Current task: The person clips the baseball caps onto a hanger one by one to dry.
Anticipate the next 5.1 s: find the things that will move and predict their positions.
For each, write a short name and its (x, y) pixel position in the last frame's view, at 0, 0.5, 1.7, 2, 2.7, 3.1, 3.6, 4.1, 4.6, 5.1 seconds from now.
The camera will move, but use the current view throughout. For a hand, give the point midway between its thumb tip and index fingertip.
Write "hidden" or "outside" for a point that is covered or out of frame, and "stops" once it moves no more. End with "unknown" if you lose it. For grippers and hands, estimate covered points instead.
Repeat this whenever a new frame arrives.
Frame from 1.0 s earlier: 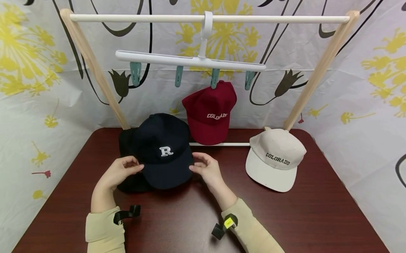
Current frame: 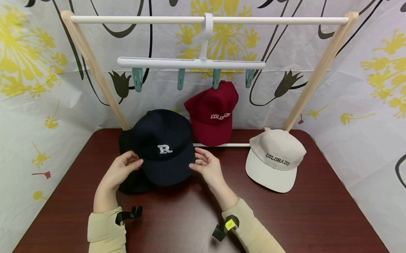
navy baseball cap with white R: (163, 147) (163, 142) (165, 134) (164, 133) (161, 128) (161, 127) (157, 123) (153, 121) (154, 120) (156, 120)
left hand: (145, 161) (146, 155) (147, 144) (149, 143) (148, 138) (146, 136) (141, 131) stops
right hand: (196, 157) (195, 154) (196, 148) (195, 148) (195, 142) (195, 138) (199, 125) (200, 106) (199, 92) (199, 83)

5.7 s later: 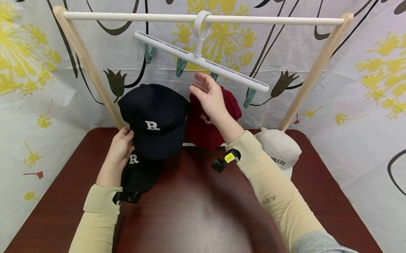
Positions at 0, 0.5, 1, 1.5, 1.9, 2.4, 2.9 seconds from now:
navy baseball cap with white R: (155, 120) (157, 121) (158, 122) (157, 123) (158, 125) (159, 126) (162, 127)
left hand: (135, 127) (138, 127) (139, 127) (138, 128) (139, 129) (141, 130) (143, 130)
right hand: (197, 79) (197, 78) (197, 78) (190, 74) (184, 73) (180, 71) (180, 72)

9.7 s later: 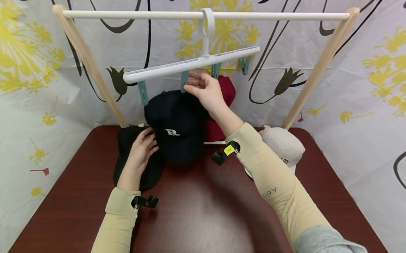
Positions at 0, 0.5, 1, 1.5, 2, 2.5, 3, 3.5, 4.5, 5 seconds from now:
navy baseball cap with white R: (177, 125) (187, 115) stops
left hand: (155, 131) (155, 130) (158, 130) (166, 134) (175, 136) (185, 138) (195, 140) (213, 143) (234, 146) (244, 146)
right hand: (190, 80) (195, 82) (202, 85) (212, 89) (225, 97) (244, 107) (266, 120) (283, 131) (302, 148) (306, 153)

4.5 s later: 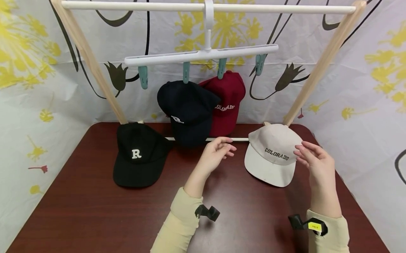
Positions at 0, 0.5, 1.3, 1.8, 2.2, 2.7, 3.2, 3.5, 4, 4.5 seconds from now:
left hand: (236, 143) (245, 143) (248, 149) (251, 153) (252, 154) (252, 155) (252, 155) (253, 155) (252, 156) (251, 159)
right hand: (304, 145) (307, 150) (304, 157) (301, 160) (300, 161) stops

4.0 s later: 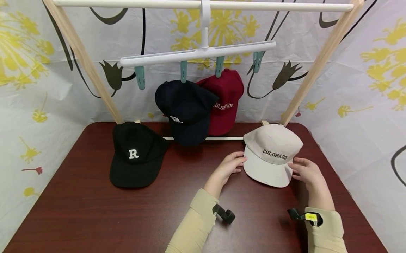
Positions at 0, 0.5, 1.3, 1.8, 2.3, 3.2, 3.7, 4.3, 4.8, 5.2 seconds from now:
cream COLORADO baseball cap: (272, 155) (273, 155) (272, 155) (272, 154) (272, 151) (273, 147) (275, 145) (275, 142) stops
left hand: (250, 156) (248, 158) (248, 158) (248, 158) (248, 158) (248, 155) (248, 152) (247, 149) (246, 148) (244, 147)
right hand: (295, 161) (295, 162) (293, 162) (293, 161) (293, 158) (297, 154) (298, 153) (296, 150) stops

